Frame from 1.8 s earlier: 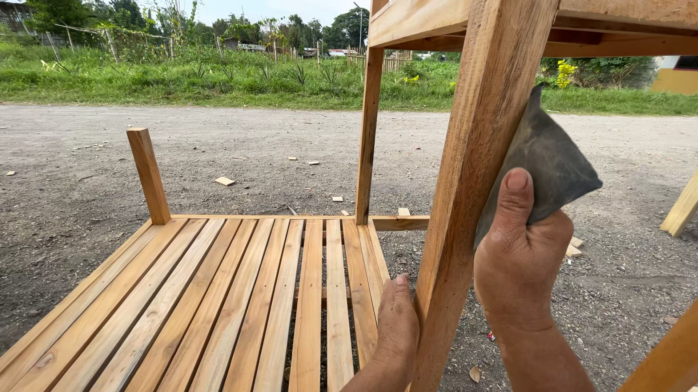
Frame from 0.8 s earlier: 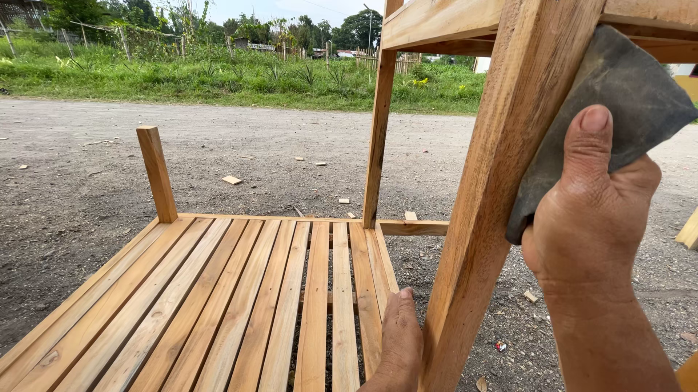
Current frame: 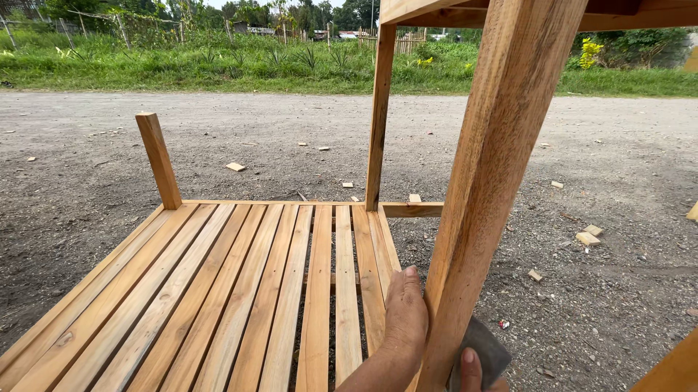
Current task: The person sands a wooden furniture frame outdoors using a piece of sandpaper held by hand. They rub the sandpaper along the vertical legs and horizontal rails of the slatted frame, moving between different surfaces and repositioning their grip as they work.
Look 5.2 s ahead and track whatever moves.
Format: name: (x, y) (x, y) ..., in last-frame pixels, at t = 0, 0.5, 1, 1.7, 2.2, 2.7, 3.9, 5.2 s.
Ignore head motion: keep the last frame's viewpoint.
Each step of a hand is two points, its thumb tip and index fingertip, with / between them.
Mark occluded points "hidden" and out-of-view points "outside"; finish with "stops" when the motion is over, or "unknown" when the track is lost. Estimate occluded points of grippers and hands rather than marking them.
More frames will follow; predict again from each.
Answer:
dark gray sandpaper sheet: (482, 348) (472, 368) (486, 348) (493, 343) (438, 323) (435, 284) (413, 302) (399, 318)
left hand: (408, 267)/(409, 272) (409, 275)/(423, 289) (407, 279)/(421, 291) (394, 267)/(407, 258) (407, 290)/(424, 302) (447, 280)/(433, 240) (417, 304)/(432, 309) (412, 308)/(420, 312)
right hand: (471, 341)/(468, 320) (467, 355)/(457, 345) (480, 346)/(475, 332) (488, 347)/(486, 339) (463, 316)/(460, 310) (501, 280)/(488, 272) (517, 253)/(481, 254) (489, 241)/(461, 246)

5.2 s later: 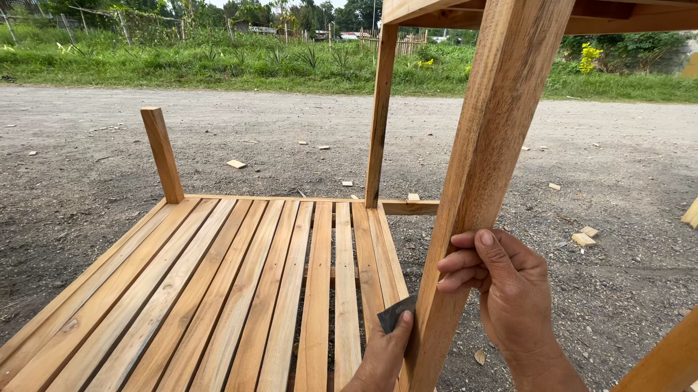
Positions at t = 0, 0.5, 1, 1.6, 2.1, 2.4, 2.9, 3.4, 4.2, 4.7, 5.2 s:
dark gray sandpaper sheet: (397, 314) (394, 318) (394, 324) (403, 279) (416, 214) (416, 172) (424, 115) (463, 161) (466, 83) (444, 191) (424, 260)
left hand: (409, 304)/(417, 309) (410, 306)/(416, 306) (407, 311)/(412, 311) (415, 276)/(426, 280) (431, 204)/(444, 214) (429, 172)/(440, 173) (432, 117)/(445, 123) (496, 155)/(494, 105) (504, 124)/(553, 75) (476, 229)/(502, 193) (454, 299)/(480, 272)
right hand: (486, 237)/(459, 242) (492, 236)/(464, 254) (486, 236)/(458, 251) (488, 235)/(459, 252) (510, 225)/(478, 239) (521, 225)/(485, 240) (522, 224)/(481, 239) (540, 221)/(496, 235) (556, 224)/(508, 235) (563, 225)/(516, 236) (574, 226)/(525, 238)

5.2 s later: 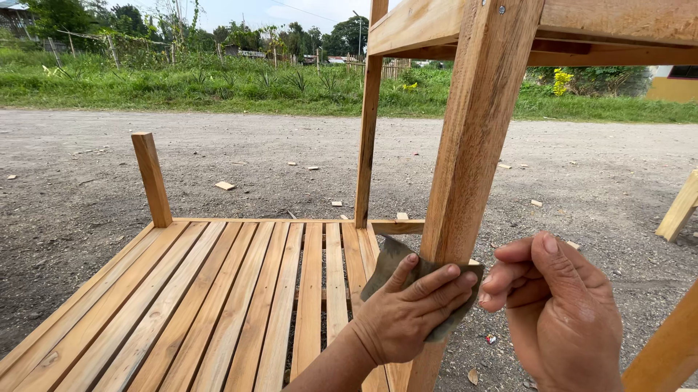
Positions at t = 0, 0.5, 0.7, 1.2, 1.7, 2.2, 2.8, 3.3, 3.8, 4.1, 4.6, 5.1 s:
dark gray sandpaper sheet: (414, 279) (416, 275) (422, 252) (417, 263) (412, 306) (413, 349) (412, 356) outside (378, 390) (393, 358) outside (400, 366)
left hand: (445, 318)/(469, 290) (444, 309)/(468, 276) (451, 300)/(467, 262) (450, 307)/(470, 277) (430, 343)/(456, 325) (433, 380)/(459, 362) outside/(447, 378) outside outside (444, 390)/(450, 383) outside outside/(446, 384)
right hand: (553, 243)/(509, 255) (556, 242)/(510, 256) (543, 245)/(499, 260) (532, 251)/(491, 264) (529, 251)/(488, 266) (497, 259)/(464, 278) (479, 266)/(449, 285) (479, 272)/(450, 289) (481, 272)/(451, 289) (477, 274)/(447, 292) (480, 276)/(450, 296) (473, 279)/(445, 297)

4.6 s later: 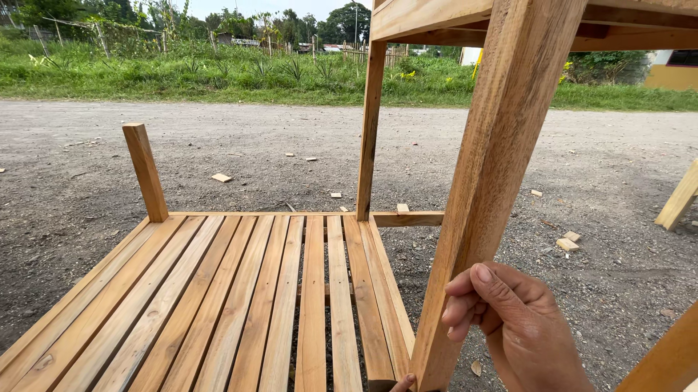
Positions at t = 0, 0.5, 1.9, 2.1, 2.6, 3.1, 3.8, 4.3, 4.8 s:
dark gray sandpaper sheet: (384, 385) (402, 358) (433, 270) (422, 271) (441, 213) (453, 105) (460, 70) outside outside
left hand: outside/(456, 387) (447, 385)/(448, 376) (442, 286)/(460, 269) (454, 322)/(464, 308) (476, 263)/(494, 224) (511, 155)/(534, 83) (527, 96)/(559, 8) (536, 5)/outside outside
right hand: (487, 270)/(456, 290) (480, 273)/(451, 291) (507, 257)/(489, 252) (506, 256)/(489, 254) (546, 254)/(531, 250) (550, 248)/(531, 246) (543, 240)/(522, 238) (588, 141)/(597, 105) outside

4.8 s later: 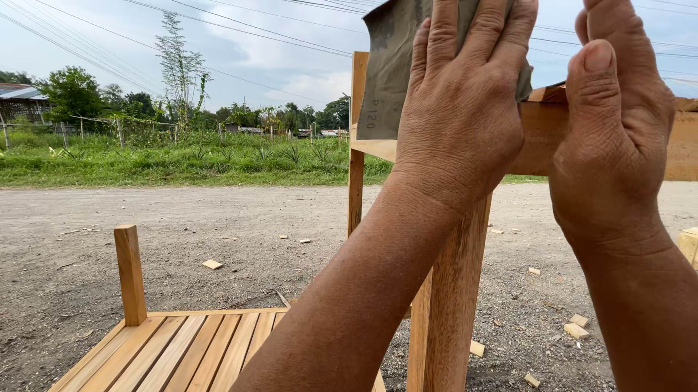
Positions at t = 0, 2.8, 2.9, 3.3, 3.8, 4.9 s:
dark gray sandpaper sheet: (414, 68) hidden hidden outside outside outside
right hand: (589, 54)/outside (589, 23)/outside (588, 23)/outside (580, 24)/(537, 20) (546, 35)/(505, 51) (546, 38)/(500, 57)

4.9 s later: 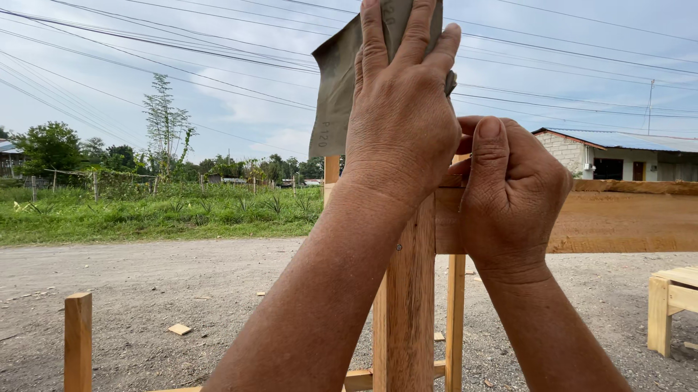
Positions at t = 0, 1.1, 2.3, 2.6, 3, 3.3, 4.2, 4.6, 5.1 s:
dark gray sandpaper sheet: (354, 78) (336, 33) (347, 73) (371, 14) (343, 55) (370, 76) (443, 68) (445, 59) (444, 59)
left hand: (441, 91)/(451, 32) (424, 25)/outside (415, 3)/outside outside (345, 32)/(343, 57) (346, 30)/(378, 45) (345, 33)/(379, 41) (350, 14)/(379, 29) (348, 12)/(379, 23)
right hand: (487, 116)/(453, 129) (507, 121)/(484, 116) (495, 115)/(471, 122) (494, 114)/(466, 126) (494, 114)/(464, 126) (498, 115)/(468, 128) (484, 118)/(467, 136) (483, 125)/(464, 138) (480, 124)/(463, 139)

